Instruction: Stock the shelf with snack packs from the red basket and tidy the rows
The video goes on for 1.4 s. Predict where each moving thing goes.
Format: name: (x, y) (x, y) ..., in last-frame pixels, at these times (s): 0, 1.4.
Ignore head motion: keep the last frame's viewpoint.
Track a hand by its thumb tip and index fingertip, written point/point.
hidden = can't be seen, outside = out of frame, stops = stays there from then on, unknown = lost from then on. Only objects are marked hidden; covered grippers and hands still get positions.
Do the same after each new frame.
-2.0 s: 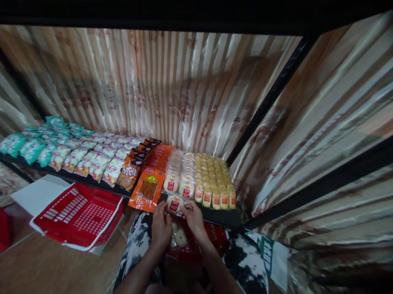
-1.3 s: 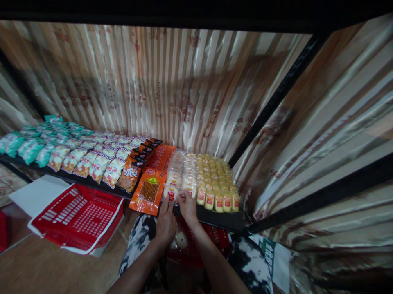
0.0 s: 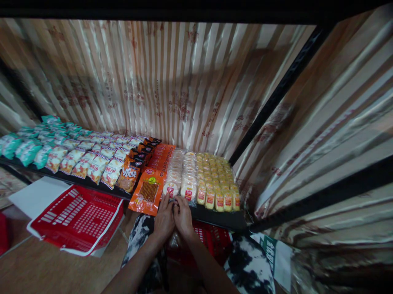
left hand: (172, 210)/(175, 200) (174, 219)/(175, 210)
right hand: (177, 205)/(172, 197) (180, 213)/(174, 205)

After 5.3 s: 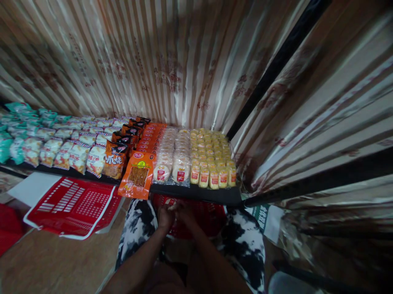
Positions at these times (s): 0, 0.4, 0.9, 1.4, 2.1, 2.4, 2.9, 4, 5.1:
round white pastry in clear wrapper with red label: (173, 207) (174, 208) (178, 210) (180, 214) (176, 216) (175, 211) (174, 205) (180, 181) (179, 180)
left hand: (169, 211)/(171, 208) (169, 209)/(172, 205) (172, 208)/(175, 202) (174, 210)/(177, 206) (167, 213)/(171, 210) (164, 210)/(168, 207) (163, 206)/(166, 201) (172, 201)/(179, 188) (174, 202)/(181, 191)
right hand: (173, 201)/(174, 201) (180, 205)/(176, 204) (182, 205)/(179, 206) (184, 207)/(180, 208) (182, 207)/(179, 201) (182, 206)/(184, 196) (179, 207)/(178, 203) (186, 184)/(185, 180) (188, 192)/(185, 180)

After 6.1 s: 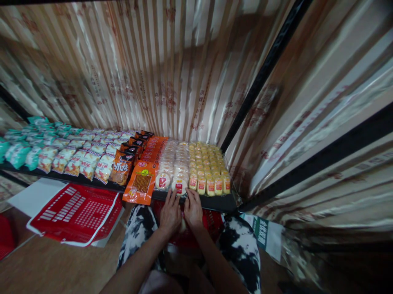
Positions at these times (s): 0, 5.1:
left hand: (177, 206)/(182, 197) (175, 208)/(176, 219)
right hand: (189, 199)/(185, 188) (178, 213)/(173, 212)

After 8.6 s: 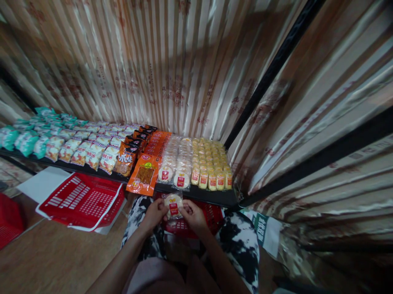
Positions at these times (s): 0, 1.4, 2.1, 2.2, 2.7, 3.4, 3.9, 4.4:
round white pastry in clear wrapper with red label: (173, 206) (167, 179) stops
left hand: (172, 207)/(168, 208) (165, 196)/(168, 186) (166, 197)/(168, 186) (165, 196)/(168, 185) (165, 196)/(168, 186) (167, 196)/(170, 184) stops
right hand: (179, 208)/(179, 206) (173, 184)/(172, 185) (174, 185)/(172, 180) (174, 185)/(172, 180) (181, 186)/(178, 180) (183, 187)/(178, 180) stops

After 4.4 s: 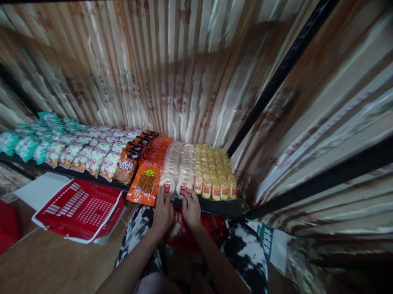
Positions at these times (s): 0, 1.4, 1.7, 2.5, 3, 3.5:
left hand: (169, 204)/(172, 192) (177, 192)/(171, 179) (176, 192)/(171, 180) (176, 197)/(174, 185) (175, 200)/(174, 187) (176, 201)/(175, 186)

